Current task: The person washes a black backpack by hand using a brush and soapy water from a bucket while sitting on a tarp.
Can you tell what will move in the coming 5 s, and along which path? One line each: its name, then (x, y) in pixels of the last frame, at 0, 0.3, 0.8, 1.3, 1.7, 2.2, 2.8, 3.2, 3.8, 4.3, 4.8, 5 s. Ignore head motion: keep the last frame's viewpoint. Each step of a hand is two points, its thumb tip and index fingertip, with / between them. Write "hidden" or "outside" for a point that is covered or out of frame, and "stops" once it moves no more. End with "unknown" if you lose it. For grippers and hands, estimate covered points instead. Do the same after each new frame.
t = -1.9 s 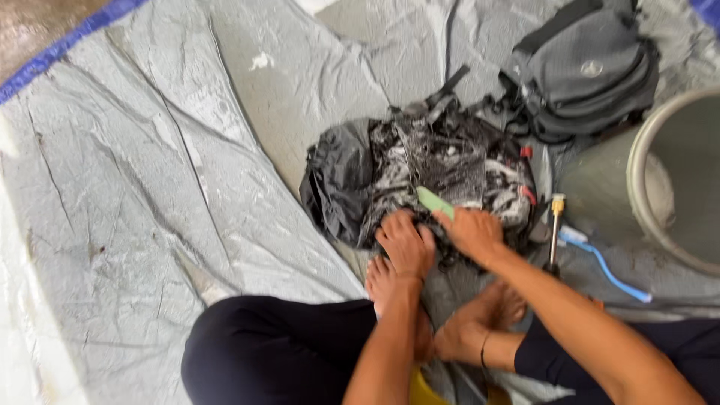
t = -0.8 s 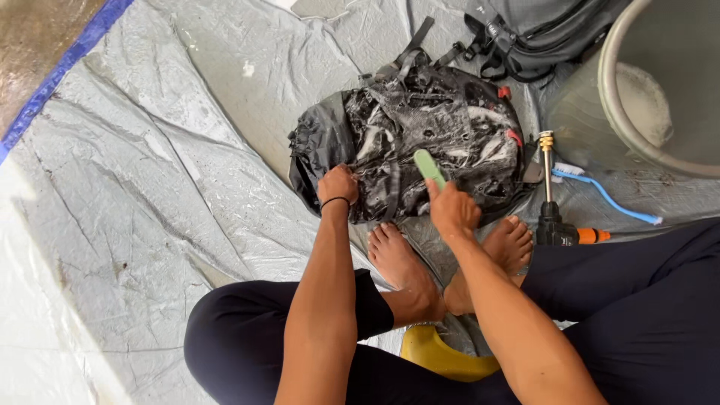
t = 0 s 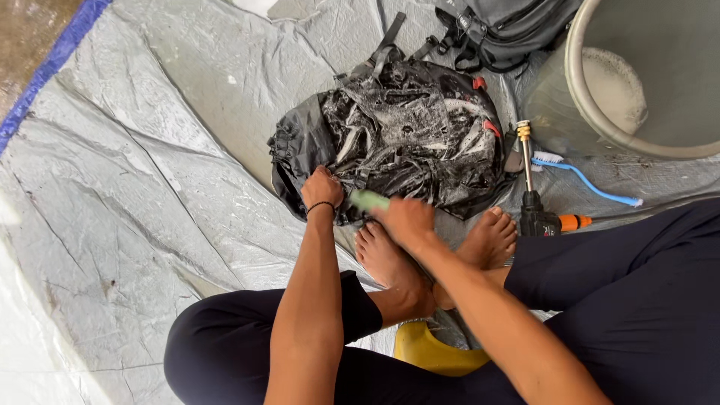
black backpack: (390, 141) (387, 144) (385, 145) (379, 145) (383, 146) (385, 155) (386, 147) (394, 144) (400, 142) (382, 144) stops
green scrub brush: (372, 202) (479, 134) (451, 105) (380, 104) (364, 78) (415, 102) (419, 166) (429, 182) (467, 168) (478, 166) (457, 188) (466, 185)
left hand: (334, 180)/(330, 183) (336, 188)/(330, 184) (344, 188)/(318, 143) (354, 190)/(312, 143) (345, 192)/(312, 145) (355, 189)/(317, 151) (357, 190)/(314, 147) (349, 180)/(324, 153) (440, 186)/(428, 162) (393, 180)/(387, 178) (432, 174)/(422, 177) (428, 182)/(410, 164)
right hand: (378, 219)/(400, 224) (467, 153)/(484, 175) (441, 119)/(464, 139) (383, 127)/(404, 132) (352, 104)/(385, 112) (410, 115)/(434, 131) (420, 183)/(444, 198) (427, 203)/(445, 219) (447, 191)/(462, 205) (460, 181)/(477, 196) (439, 199)/(448, 213) (440, 195)/(452, 207)

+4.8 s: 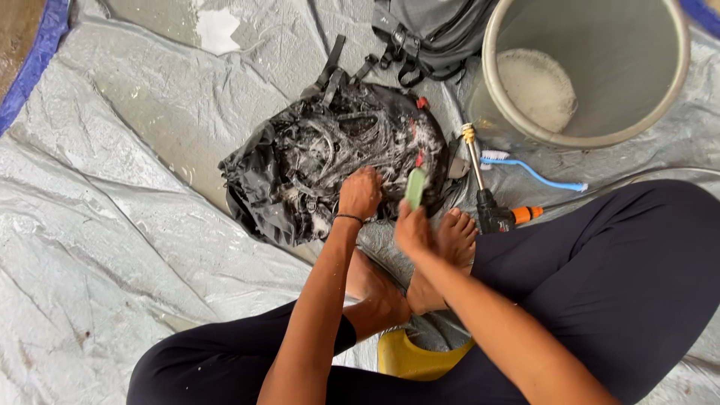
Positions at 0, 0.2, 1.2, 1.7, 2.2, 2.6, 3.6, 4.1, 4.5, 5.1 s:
green scrub brush: (415, 189) (422, 185) (414, 177) (421, 171) (396, 159) (379, 167) (303, 164) (411, 136) (418, 135) (537, 98)
left hand: (388, 180)/(380, 183) (387, 188)/(367, 173) (364, 165)/(358, 175) (371, 181)/(359, 166) (386, 198)/(389, 177) (395, 227)/(385, 187) (398, 228)/(389, 200) (401, 235)/(386, 187) (396, 224)/(386, 183) (372, 183)/(376, 178)
right hand: (399, 202)/(411, 215) (399, 198)/(414, 208) (399, 198)/(415, 206) (404, 187)/(416, 203) (392, 181)/(413, 184) (387, 189)/(409, 179) (307, 179)/(329, 180) (411, 154)/(434, 165) (408, 152)/(438, 165) (547, 102)/(548, 126)

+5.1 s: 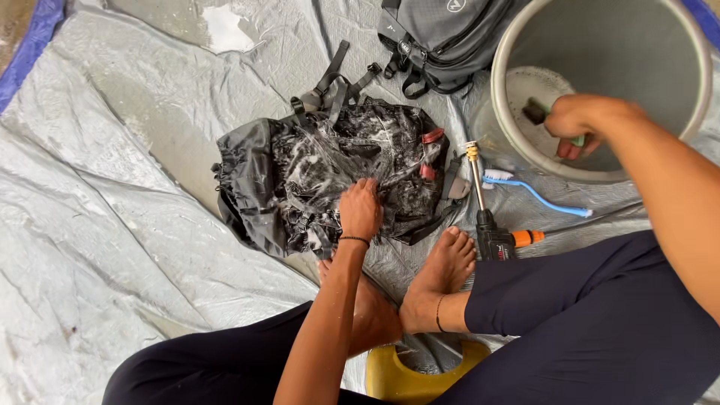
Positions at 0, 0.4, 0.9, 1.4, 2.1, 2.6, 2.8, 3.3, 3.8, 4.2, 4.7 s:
black backpack: (334, 174) (338, 194) (337, 200) (330, 196) (336, 191) (348, 197) (344, 195) (341, 196) (341, 196) (339, 197) (347, 200)
green scrub brush: (551, 119) (535, 106) (513, 88) (353, 127) (306, 183) (331, 183) (351, 152) (365, 145) (362, 185) (391, 161) (392, 168)
left hand: (371, 195)/(376, 190) (410, 261)/(399, 258) (405, 231)/(364, 186) (401, 233)/(369, 200) (398, 225)/(374, 207) (406, 234)/(382, 202) (411, 229)/(380, 193) (409, 233)/(380, 197) (405, 236)/(381, 198) (411, 229)/(378, 190) (340, 212)/(285, 208)
right hand: (562, 125)/(561, 149) (518, 142)/(508, 143) (523, 97)/(514, 132) (350, 162)/(371, 142) (315, 206)/(331, 186) (337, 200)/(358, 193) (353, 177)/(377, 171) (365, 172)/(390, 165) (364, 201)/(389, 190) (393, 174)/(418, 177) (395, 190)/(415, 185)

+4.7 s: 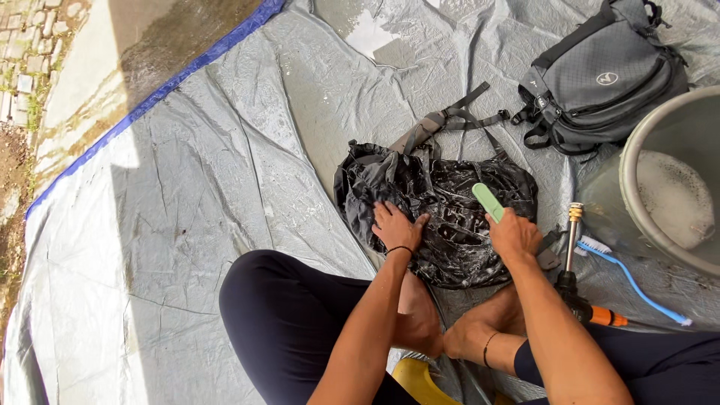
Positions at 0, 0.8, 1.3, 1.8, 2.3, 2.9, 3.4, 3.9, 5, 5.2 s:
black backpack: (439, 214) (441, 200) (441, 201) (442, 201) (440, 204) (433, 208) (442, 204) (449, 204) (461, 203) (465, 208)
green scrub brush: (488, 202) (503, 143) (529, 142) (521, 140) (501, 147) (484, 177) (495, 187) (479, 193) (555, 164) (505, 145)
left hand: (428, 221)/(385, 200) (530, 215)/(535, 209) (457, 216)/(438, 200) (403, 172)/(412, 182) (430, 193)/(430, 188) (366, 217)/(354, 210) (428, 165)/(420, 145) (373, 176)/(330, 177) (442, 166)/(433, 164) (482, 234)/(481, 222)
right hand: (485, 221)/(503, 226) (503, 168)/(499, 183) (497, 166)/(507, 172) (487, 165)/(497, 171) (476, 178)/(485, 182) (467, 191)/(476, 206) (476, 200)/(480, 214) (455, 208)/(461, 215) (548, 178)/(564, 192) (517, 161)/(528, 166)

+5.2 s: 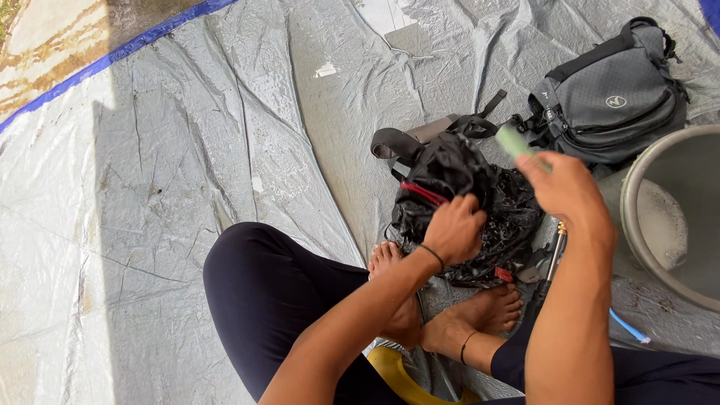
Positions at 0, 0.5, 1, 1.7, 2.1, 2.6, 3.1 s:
black backpack: (467, 205) (467, 193) (456, 205) (466, 203) (478, 197) (480, 190) (477, 191)
green scrub brush: (520, 147) (478, 152) (555, 184) (527, 142) (641, 100) (672, 235) outside
left hand: (480, 233)/(480, 221) (481, 273)/(478, 266) (413, 224)/(381, 239) (415, 195)/(400, 204) (440, 201)/(440, 198) (443, 205)/(451, 203) (427, 196)/(450, 193)
right hand: (530, 165)/(537, 171) (460, 171)/(473, 177) (537, 198)/(552, 206) (497, 167)/(514, 164) (626, 137)/(636, 127) (642, 224)/(630, 229) outside/(699, 190)

